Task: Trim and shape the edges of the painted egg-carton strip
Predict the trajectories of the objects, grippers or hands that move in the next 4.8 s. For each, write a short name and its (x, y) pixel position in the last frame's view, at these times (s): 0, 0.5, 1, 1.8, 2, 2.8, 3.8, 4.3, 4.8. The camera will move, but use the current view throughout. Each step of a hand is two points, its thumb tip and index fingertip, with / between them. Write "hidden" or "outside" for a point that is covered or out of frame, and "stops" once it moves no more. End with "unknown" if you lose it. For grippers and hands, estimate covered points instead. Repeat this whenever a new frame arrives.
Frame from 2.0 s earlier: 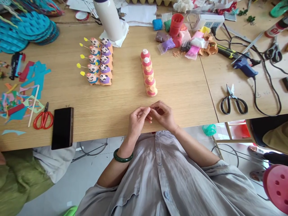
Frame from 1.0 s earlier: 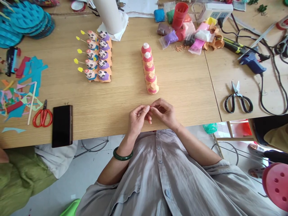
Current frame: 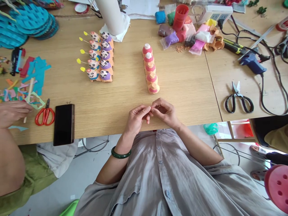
orange egg-carton strip with pink and white cones: (150, 68) (150, 68) (152, 70) (160, 88) (158, 90) (158, 90) (158, 90) (155, 90) (151, 91)
left hand: (153, 107)/(151, 112) (146, 108)/(146, 107) (150, 96)/(149, 95) (153, 115)/(151, 116) (156, 114)/(152, 116) (158, 114)/(157, 115) (157, 112)/(153, 119) (153, 110)/(146, 121) (146, 111)/(140, 121)
right hand: (151, 109)/(152, 110) (162, 95)/(162, 97) (161, 89)/(162, 92) (165, 109)/(163, 110) (162, 111)/(161, 111) (160, 113)/(158, 110) (157, 110)/(161, 112) (157, 109)/(156, 116) (150, 108)/(157, 116)

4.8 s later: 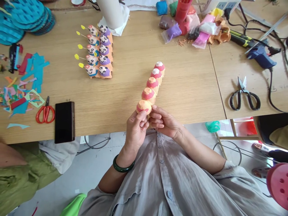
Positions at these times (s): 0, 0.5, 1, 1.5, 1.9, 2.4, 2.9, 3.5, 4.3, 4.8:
orange egg-carton strip with pink and white cones: (152, 87) (149, 90) (149, 90) (150, 91) (150, 90) (151, 89) (153, 90) (156, 91) (154, 89) (156, 87)
left hand: (147, 109)/(141, 119) (146, 111)/(140, 122) (147, 113)/(142, 120) (149, 112)/(144, 120) (143, 113)/(146, 117) (148, 115)/(147, 117) (148, 113)/(145, 120) (150, 112)/(147, 119) (152, 114)/(149, 116) (151, 111)/(152, 115)
right hand: (151, 105)/(158, 114) (146, 107)/(155, 117) (148, 108)/(155, 121) (148, 111)/(154, 122) (151, 109)/(154, 119) (150, 112)/(153, 117) (151, 110)/(155, 120) (151, 110)/(154, 121) (153, 110)/(158, 119) (160, 106)/(161, 115)

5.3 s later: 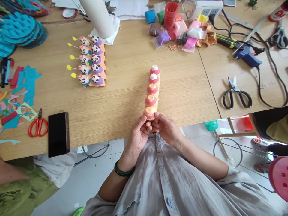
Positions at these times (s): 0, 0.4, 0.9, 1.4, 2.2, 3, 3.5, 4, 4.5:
orange egg-carton strip with pink and white cones: (153, 92) (152, 92) (152, 92) (149, 95) (149, 96) stops
left hand: (147, 115)/(148, 120) (147, 116)/(148, 119) (148, 116)/(150, 123) (148, 118)/(150, 124) (143, 115)/(147, 124) stops
right hand: (155, 111)/(158, 120) (155, 115)/(154, 118) (155, 113)/(156, 120) (154, 112)/(156, 121) (155, 116)/(155, 123) (153, 115)/(154, 125) (151, 118)/(151, 125) (152, 116)/(153, 125) (151, 120)/(151, 125)

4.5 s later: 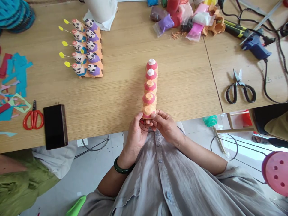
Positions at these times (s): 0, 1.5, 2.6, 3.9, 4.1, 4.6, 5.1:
orange egg-carton strip with pink and white cones: (150, 89) (155, 97) (144, 90) (142, 85) stops
left hand: (143, 110)/(146, 119) (146, 125)/(149, 127) (144, 110)/(149, 119) (125, 109)/(142, 102) (141, 119)/(145, 122) (149, 123)/(150, 130) (150, 122)/(150, 130)
right hand: (152, 112)/(151, 118) (154, 126)/(156, 127) (155, 104)/(155, 115) (142, 119)/(138, 120) (143, 121)/(141, 120) (150, 125)/(148, 126) (151, 124)/(149, 123)

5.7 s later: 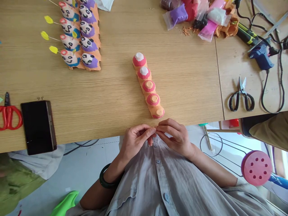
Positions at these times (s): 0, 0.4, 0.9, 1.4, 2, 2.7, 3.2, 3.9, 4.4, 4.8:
orange egg-carton strip with pink and white cones: (148, 86) (148, 86) (148, 86) (148, 88) (150, 94) (156, 101) (162, 111) (157, 104) (149, 91) (147, 92)
left hand: (155, 128)/(154, 136) (150, 122)/(151, 126) (149, 122)/(151, 119) (153, 117)/(150, 122) (144, 124)/(143, 131) (144, 131)/(145, 138) (146, 134)/(144, 142) (145, 131)/(140, 139) (145, 126)/(143, 133) (142, 126)/(144, 134)
right hand: (156, 131)/(155, 131) (161, 127)/(160, 129) (170, 110)/(167, 111) (169, 112)/(166, 113) (164, 119)/(147, 123) (159, 119)/(148, 131) (158, 122)/(146, 133) (169, 115)/(157, 118) (155, 122)/(149, 118) (153, 126)/(149, 118)

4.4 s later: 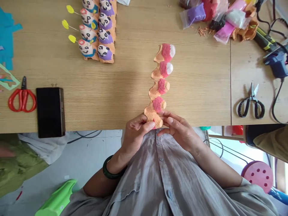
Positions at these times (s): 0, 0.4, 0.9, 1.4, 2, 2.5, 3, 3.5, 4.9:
orange egg-carton strip with pink and white cones: (160, 88) (158, 89) (155, 86) (150, 83) (150, 81) (144, 79) (147, 81) (150, 74) (154, 84)
left hand: (153, 122)/(150, 129) (152, 121)/(151, 129) (155, 120)/(154, 125) (154, 124)/(154, 128) (152, 124)/(151, 128) (151, 121)/(146, 126) (152, 121)/(152, 129) (155, 121)/(150, 126) (144, 115)/(149, 116)
right hand: (165, 118)/(157, 115) (162, 122)/(158, 114) (158, 127)/(156, 116) (159, 125)/(156, 115) (156, 130)/(157, 116) (150, 132)/(155, 117) (159, 125)/(157, 115) (153, 132)/(157, 117) (165, 114)/(162, 110)

